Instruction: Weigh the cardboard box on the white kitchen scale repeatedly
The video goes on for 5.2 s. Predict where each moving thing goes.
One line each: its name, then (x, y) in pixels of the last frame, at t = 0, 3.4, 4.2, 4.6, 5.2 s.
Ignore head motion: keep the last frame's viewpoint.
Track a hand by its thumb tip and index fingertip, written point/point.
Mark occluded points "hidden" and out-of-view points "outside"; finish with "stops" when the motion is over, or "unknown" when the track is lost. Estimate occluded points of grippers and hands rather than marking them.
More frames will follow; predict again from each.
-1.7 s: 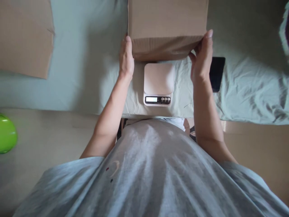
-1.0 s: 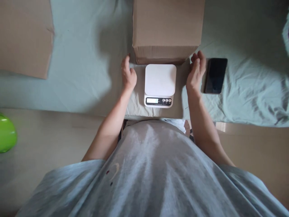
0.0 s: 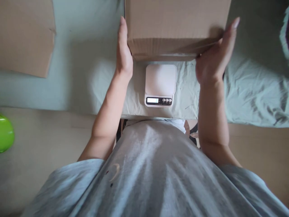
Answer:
closed brown cardboard box: (176, 22) (171, 26) (170, 54) stops
right hand: (231, 26)/(212, 8) (220, 32)/(201, 28) (207, 79)/(202, 66) (216, 79)/(200, 70) (213, 79)/(198, 72)

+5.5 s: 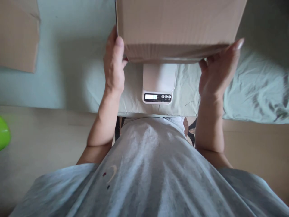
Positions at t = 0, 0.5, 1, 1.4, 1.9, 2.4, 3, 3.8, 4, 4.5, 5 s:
closed brown cardboard box: (177, 23) (169, 19) (167, 23) (167, 23) (179, 20) (174, 48) (172, 52) (172, 49) (180, 33) (172, 14) (167, 20)
left hand: (120, 39)/(118, 26) (125, 32)/(124, 24) (115, 44)/(115, 36) (115, 44)/(117, 32) (126, 34)/(124, 19) (128, 78)/(127, 64) (113, 78)/(115, 66) (126, 77)/(126, 61) (127, 60)/(120, 37) (129, 30)/(125, 14) (119, 43)/(114, 30)
right hand: (240, 38)/(217, 35) (210, 26)/(198, 26) (219, 34)/(205, 34) (217, 32)/(201, 30) (236, 28)/(218, 29) (215, 81)/(206, 67) (224, 81)/(213, 68) (220, 78)/(206, 67) (238, 58)/(222, 46) (216, 25)/(208, 18) (216, 35)/(205, 32)

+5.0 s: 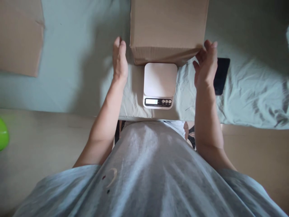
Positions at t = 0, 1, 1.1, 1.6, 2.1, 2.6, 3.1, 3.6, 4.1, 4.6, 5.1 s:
closed brown cardboard box: (168, 29) (170, 23) (174, 19) (179, 49) (171, 60) (171, 58) (176, 52) (177, 17) (170, 27) (170, 29) (177, 19)
right hand: (215, 44)/(205, 40) (211, 33)/(203, 29) (220, 28)/(215, 19) (223, 78)/(218, 64) (220, 86)/(211, 72) (228, 85)/(217, 72) (225, 83)/(214, 71) (222, 34)/(223, 17) (207, 41)/(202, 35) (213, 40)/(207, 35) (232, 28)/(220, 19)

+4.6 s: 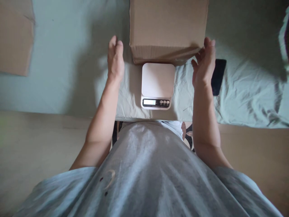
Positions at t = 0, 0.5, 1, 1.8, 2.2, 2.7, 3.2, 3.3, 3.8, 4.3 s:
closed brown cardboard box: (168, 28) (175, 19) (170, 51) (167, 56) (167, 56) (177, 40) (171, 18) (169, 19) (167, 25) (169, 20)
left hand: (116, 50)/(114, 37) (122, 31)/(119, 15) (125, 81)/(124, 65) (107, 84)/(111, 74) (109, 81)/(109, 70) (124, 75)/(125, 57) (131, 35)/(126, 25) (133, 38)/(127, 29) (119, 52)/(120, 50) unknown
right hand: (211, 41)/(205, 36) (230, 30)/(217, 20) (213, 84)/(206, 68) (222, 89)/(210, 77) (222, 87)/(212, 75) (219, 81)/(211, 68) (206, 41)/(199, 42) (202, 43)/(196, 45) (209, 49)/(199, 50) (214, 31)/(199, 29)

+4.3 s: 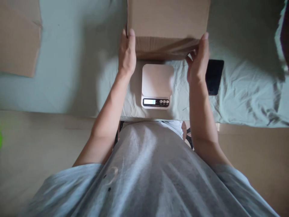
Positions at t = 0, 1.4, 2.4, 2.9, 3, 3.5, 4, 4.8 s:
closed brown cardboard box: (168, 23) (170, 58) (184, 27) (166, 26) (167, 27) (166, 27) (178, 16) (166, 62)
right hand: (210, 33)/(197, 31) (214, 88)/(207, 75) (244, 46)/(238, 29) (197, 41)/(192, 39) (204, 39)/(193, 39) (204, 44)/(192, 49) (238, 27)/(219, 23) (205, 87)/(200, 75)

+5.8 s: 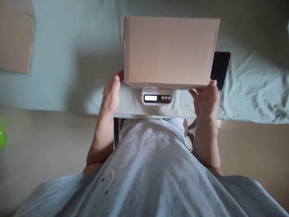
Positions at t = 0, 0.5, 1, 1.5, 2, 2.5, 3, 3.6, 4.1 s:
closed brown cardboard box: (170, 52) (186, 18) (172, 11) (169, 16) (169, 16) (182, 15) (169, 54) stops
right hand: (214, 81)/(199, 77) (247, 43)/(232, 34) (207, 32)/(203, 21) (212, 41)/(195, 42) (215, 35)/(198, 32) (251, 43)/(227, 22) (217, 86)/(201, 71) (213, 85)/(194, 76) (223, 84)/(206, 70)

